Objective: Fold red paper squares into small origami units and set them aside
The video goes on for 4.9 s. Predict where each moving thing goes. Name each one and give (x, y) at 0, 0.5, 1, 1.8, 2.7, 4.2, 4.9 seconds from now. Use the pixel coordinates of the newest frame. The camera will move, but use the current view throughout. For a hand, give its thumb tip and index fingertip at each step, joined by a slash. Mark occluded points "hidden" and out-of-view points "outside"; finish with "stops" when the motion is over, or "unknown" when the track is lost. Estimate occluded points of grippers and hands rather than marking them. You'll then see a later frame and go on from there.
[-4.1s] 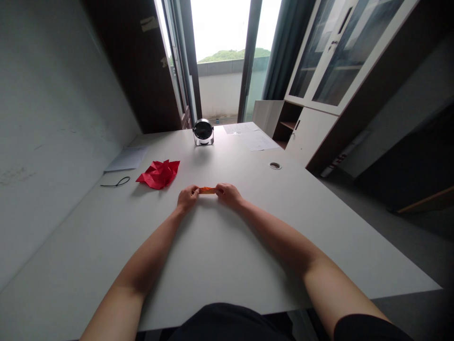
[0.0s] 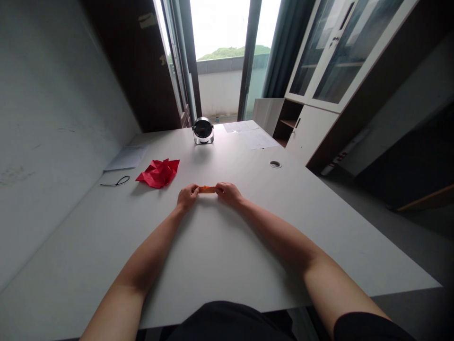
orange folded origami piece: (207, 189) (206, 189) (216, 176) (255, 166) stops
left hand: (199, 189)/(201, 190) (198, 189)/(201, 189) (198, 188)/(200, 188) (184, 183)/(187, 182) (169, 183)/(169, 180) (172, 185)/(164, 182) (159, 182)/(157, 182)
right hand: (217, 190)/(218, 194) (216, 190)/(216, 193) (226, 179)/(225, 181) (258, 171)/(259, 173) (260, 170)/(263, 169) (238, 175)/(237, 177) (238, 176)/(237, 177)

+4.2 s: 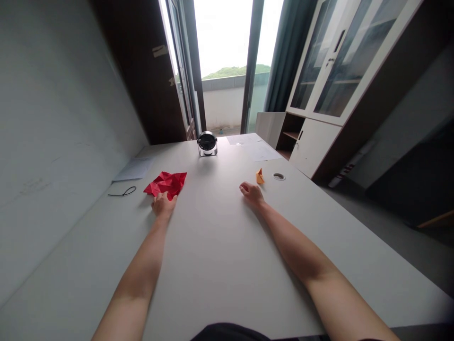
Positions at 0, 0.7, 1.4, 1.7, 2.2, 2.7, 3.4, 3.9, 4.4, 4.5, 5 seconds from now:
creased red paper square: (166, 184) (166, 183) (164, 183) (202, 187) (210, 203) (210, 203) (208, 202) (211, 201) (210, 201) (211, 202) (211, 205)
left hand: (176, 196)/(169, 193) (164, 193)/(162, 193) (159, 188)/(162, 187) (208, 201)/(210, 204) (208, 206)/(208, 211) (205, 207)/(207, 201) (199, 202)/(200, 195) (201, 204)/(206, 199) (208, 206)/(213, 198) (208, 206)/(212, 195) (203, 200)/(197, 184)
right hand: (242, 188)/(241, 189) (241, 188)/(240, 190) (241, 189)/(240, 190) (242, 186)/(242, 187) (223, 199)/(222, 202) (219, 208)/(216, 204) (218, 214)/(215, 199) (219, 206)/(217, 200) (216, 204)/(214, 202) (220, 203)/(216, 202) (220, 202)/(215, 204)

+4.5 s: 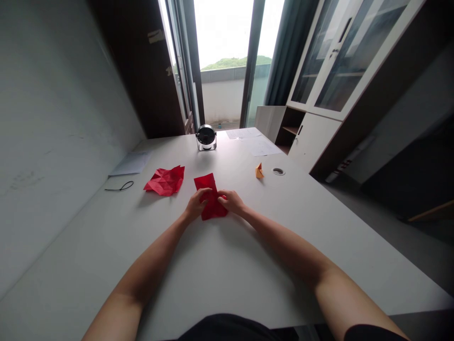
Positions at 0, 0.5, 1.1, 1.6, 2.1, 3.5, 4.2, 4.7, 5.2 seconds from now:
left hand: (207, 201)/(212, 190) (202, 195)/(196, 178) (201, 193)/(201, 193) (197, 190)/(196, 190) (195, 189)/(193, 189) (205, 200)/(208, 193) (208, 203)/(211, 196) (210, 205)/(212, 196) (211, 207)/(211, 194)
right hand: (219, 198)/(215, 197) (220, 197)/(214, 198) (224, 193)/(219, 193) (227, 194)/(223, 192) (227, 187)/(225, 180) (217, 205)/(211, 202) (222, 199)/(216, 195) (225, 195)/(219, 196) (224, 198)/(220, 194)

